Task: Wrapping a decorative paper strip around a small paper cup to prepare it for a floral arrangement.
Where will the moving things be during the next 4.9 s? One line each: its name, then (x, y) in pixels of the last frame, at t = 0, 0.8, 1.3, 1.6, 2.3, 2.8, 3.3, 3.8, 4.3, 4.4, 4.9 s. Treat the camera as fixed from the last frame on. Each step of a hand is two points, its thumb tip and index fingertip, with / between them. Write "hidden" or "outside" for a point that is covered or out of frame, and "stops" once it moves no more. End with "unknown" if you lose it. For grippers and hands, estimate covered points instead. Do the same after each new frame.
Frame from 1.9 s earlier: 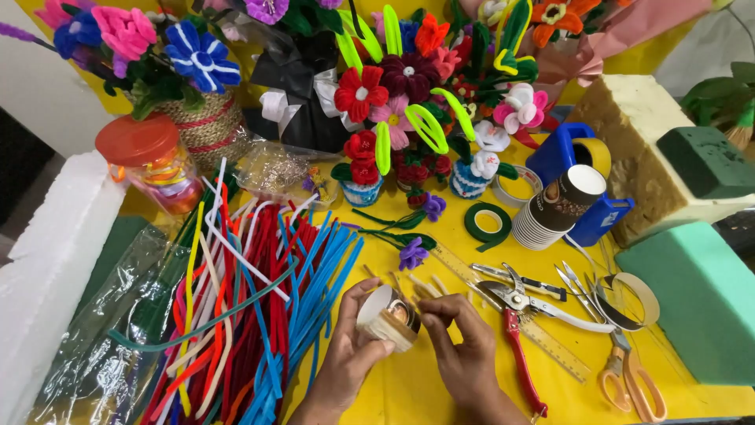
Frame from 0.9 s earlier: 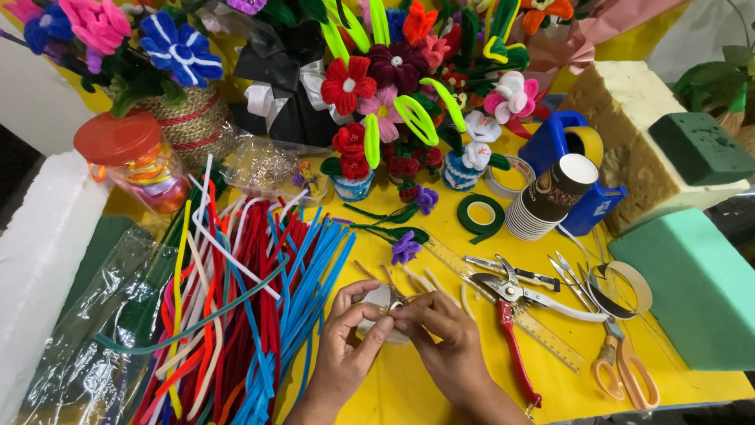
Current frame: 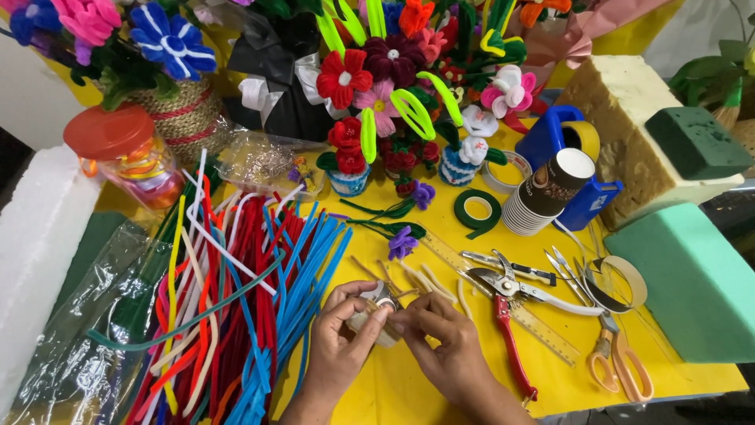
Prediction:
small brown paper cup partly covered with tan strips: (376, 315) (380, 317) (381, 317) (381, 319) (382, 331) stops
left hand: (383, 310)/(380, 320) (387, 313)/(386, 321) (391, 314)/(387, 322) (391, 316)/(391, 324) (399, 329)/(392, 338) (400, 326)/(398, 330) (398, 329)/(394, 334) (398, 329)/(396, 333) (398, 329)/(393, 340) (398, 330)/(391, 342) (397, 331)/(395, 337)
right hand: (400, 325)/(391, 318) (405, 332)/(403, 330) (405, 334)/(403, 332) (411, 327)/(407, 320) (384, 316)/(387, 317) (391, 319)/(379, 319) (387, 319)/(388, 317) (388, 316)/(388, 313) (388, 325)/(390, 320) (387, 324)/(394, 322) (386, 318)/(397, 326)

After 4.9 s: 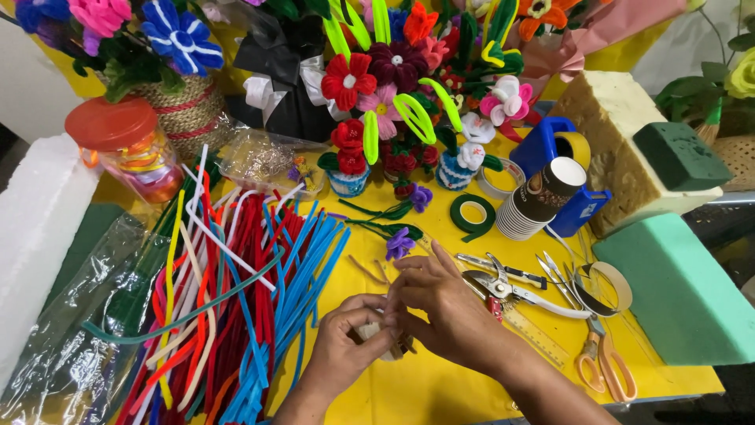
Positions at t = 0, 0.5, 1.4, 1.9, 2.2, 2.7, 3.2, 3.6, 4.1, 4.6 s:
small brown paper cup partly covered with tan strips: (380, 332) (374, 314) (376, 308) (374, 298) (374, 300) (384, 298) (386, 299) (389, 303) (379, 294) (387, 306)
short tan pipe cleaner piece: hidden (388, 320) (379, 320) (388, 315) (387, 315) (387, 314) (388, 311) (387, 311) (387, 299) hidden
left hand: (395, 329)/(393, 335) (377, 308)/(383, 313) (368, 304)/(375, 308) (385, 315)/(383, 320) (389, 320)/(385, 324) (373, 309)/(379, 294) (372, 305)/(379, 306) (370, 300)/(377, 306) (385, 317)/(361, 266) (396, 326)/(380, 289)
right hand: (386, 315)/(396, 323) (401, 330)/(406, 332) (395, 330)/(397, 333) (402, 318)/(399, 319) (397, 316)/(393, 318) (403, 314)/(406, 325) (405, 310)/(407, 315) (407, 309)/(405, 324) (407, 310)/(406, 319) (403, 336)/(412, 296)

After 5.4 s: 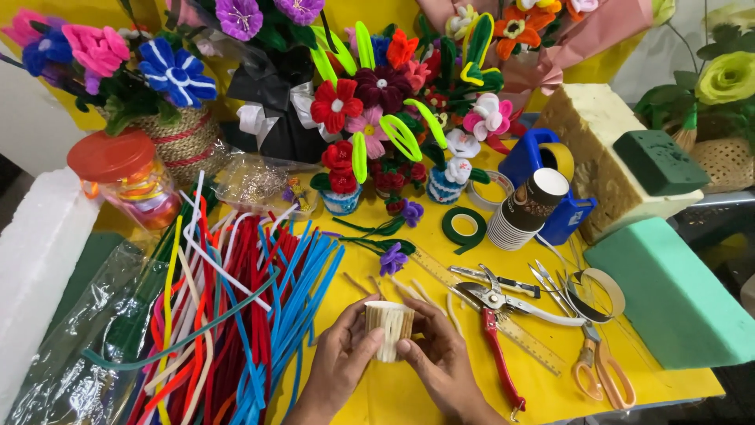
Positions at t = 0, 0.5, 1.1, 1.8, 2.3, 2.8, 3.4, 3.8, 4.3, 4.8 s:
small brown paper cup partly covered with tan strips: (387, 329) (387, 329) (384, 330) (358, 318) (357, 313) (360, 310) (366, 314) (364, 317) (365, 321) (371, 326)
short tan pipe cleaner piece: (396, 305) (396, 305) (396, 305) (396, 305) (389, 312) (397, 308) (383, 316) (379, 322) (385, 323) (385, 337)
left hand: (380, 329)/(381, 297) (381, 330)/(379, 299) (382, 330)/(382, 301) (353, 317)/(349, 277) (351, 318)/(341, 279) (372, 325)/(341, 276) (381, 326)/(353, 277) (393, 327)/(347, 274) (390, 333)/(338, 278) (392, 342)/(345, 276)
right hand: (401, 342)/(403, 302) (396, 343)/(401, 305) (393, 347)/(398, 306) (447, 310)/(443, 298) (394, 315)/(392, 310) (409, 317)/(408, 314) (392, 326)/(389, 324) (390, 327)/(389, 323) (395, 324)/(393, 324) (397, 334)/(405, 336)

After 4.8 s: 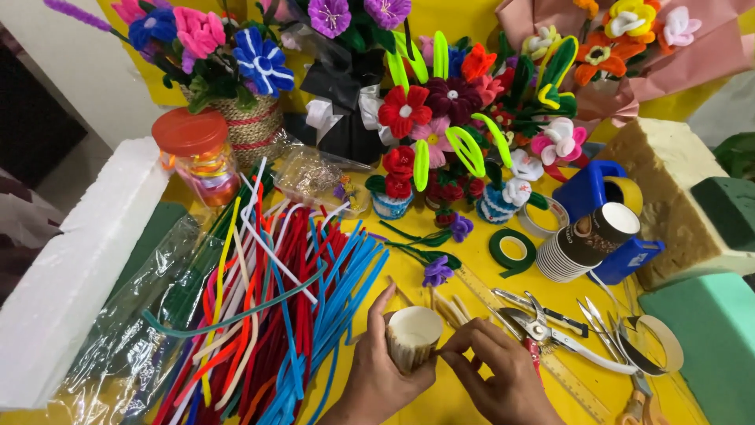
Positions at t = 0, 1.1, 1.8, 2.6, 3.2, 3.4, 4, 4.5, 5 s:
small brown paper cup partly covered with tan strips: (414, 339) (429, 361) (426, 354) (407, 331) (413, 333) (416, 335) (417, 341) (422, 349) (421, 349)
short tan pipe cleaner piece: (434, 353) hidden hidden (424, 351) (430, 350) (431, 351) (431, 361) (440, 377) (441, 371)
left hand: (434, 359)/(393, 283) (447, 385)/(420, 290) (447, 371)/(417, 288) (427, 344)/(389, 279) (434, 350)/(396, 283) (436, 353)/(396, 283) (440, 360)/(403, 286) (445, 367)/(410, 290) (446, 376)/(412, 291)
right hand: (444, 351)/(452, 355) (454, 373)/(459, 372) (450, 356)/(457, 368) (427, 371)/(432, 371) (442, 375)/(437, 365) (441, 375)/(439, 368) (434, 384)/(434, 379) (440, 351)/(439, 347) (442, 342)/(442, 350)

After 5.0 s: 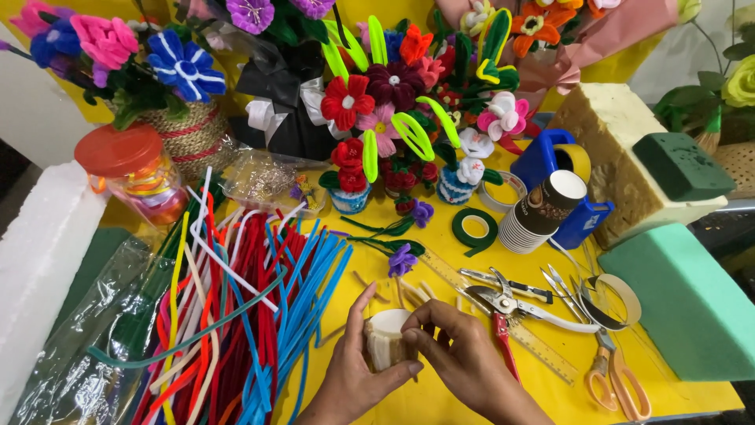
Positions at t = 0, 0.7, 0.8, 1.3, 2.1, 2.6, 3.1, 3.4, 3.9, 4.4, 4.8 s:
small brown paper cup partly covered with tan strips: (390, 340) (390, 339) (390, 339) (389, 343) (388, 343) (386, 342) (387, 342) (388, 343) (390, 343) (369, 322) (368, 316)
short tan pipe cleaner piece: (410, 359) (410, 359) (409, 359) (406, 359) (403, 354) (401, 352) hidden hidden hidden (379, 333) (377, 328)
left hand: (416, 364)/(376, 283) (419, 363)/(374, 283) (420, 366)/(373, 284) (410, 355)/(378, 281) (413, 357)/(389, 321) (406, 358)/(385, 322) (411, 353)/(385, 319) (411, 358)/(386, 322) (413, 362)/(390, 324) (374, 328)/(360, 299) (374, 323)/(358, 297)
right hand: (408, 330)/(408, 339) (407, 330)/(406, 340) (405, 330)/(405, 340) (410, 329)/(399, 331) (406, 328)/(405, 342) (407, 334)/(411, 332) (400, 339)/(405, 332) (405, 338)/(407, 339) (406, 339)/(412, 348) (410, 332)/(405, 331) (395, 343)/(396, 338)

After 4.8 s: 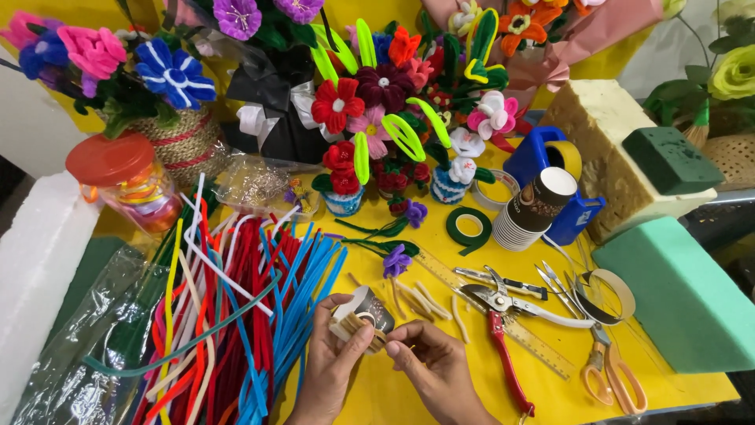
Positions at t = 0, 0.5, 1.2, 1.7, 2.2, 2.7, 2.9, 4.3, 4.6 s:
small brown paper cup partly covered with tan strips: (362, 319) (362, 318) (366, 324) (373, 332) (360, 320) (363, 322) (364, 321) (384, 309) (371, 317)
left hand: (368, 326)/(352, 301) (368, 323)/(358, 315) (363, 324)/(358, 323) (369, 331)/(378, 311) (374, 334)/(362, 351) (376, 337)/(371, 346) (375, 335)/(373, 341) (370, 331)/(341, 286) (382, 342)/(357, 291)
right hand: (390, 345)/(391, 340) (392, 343)/(386, 335) (384, 347)/(386, 341) (391, 347)/(391, 349) (392, 338)/(391, 342) (388, 340)/(388, 347) (388, 340)/(389, 351) (404, 332)/(406, 340) (393, 342)/(395, 347)

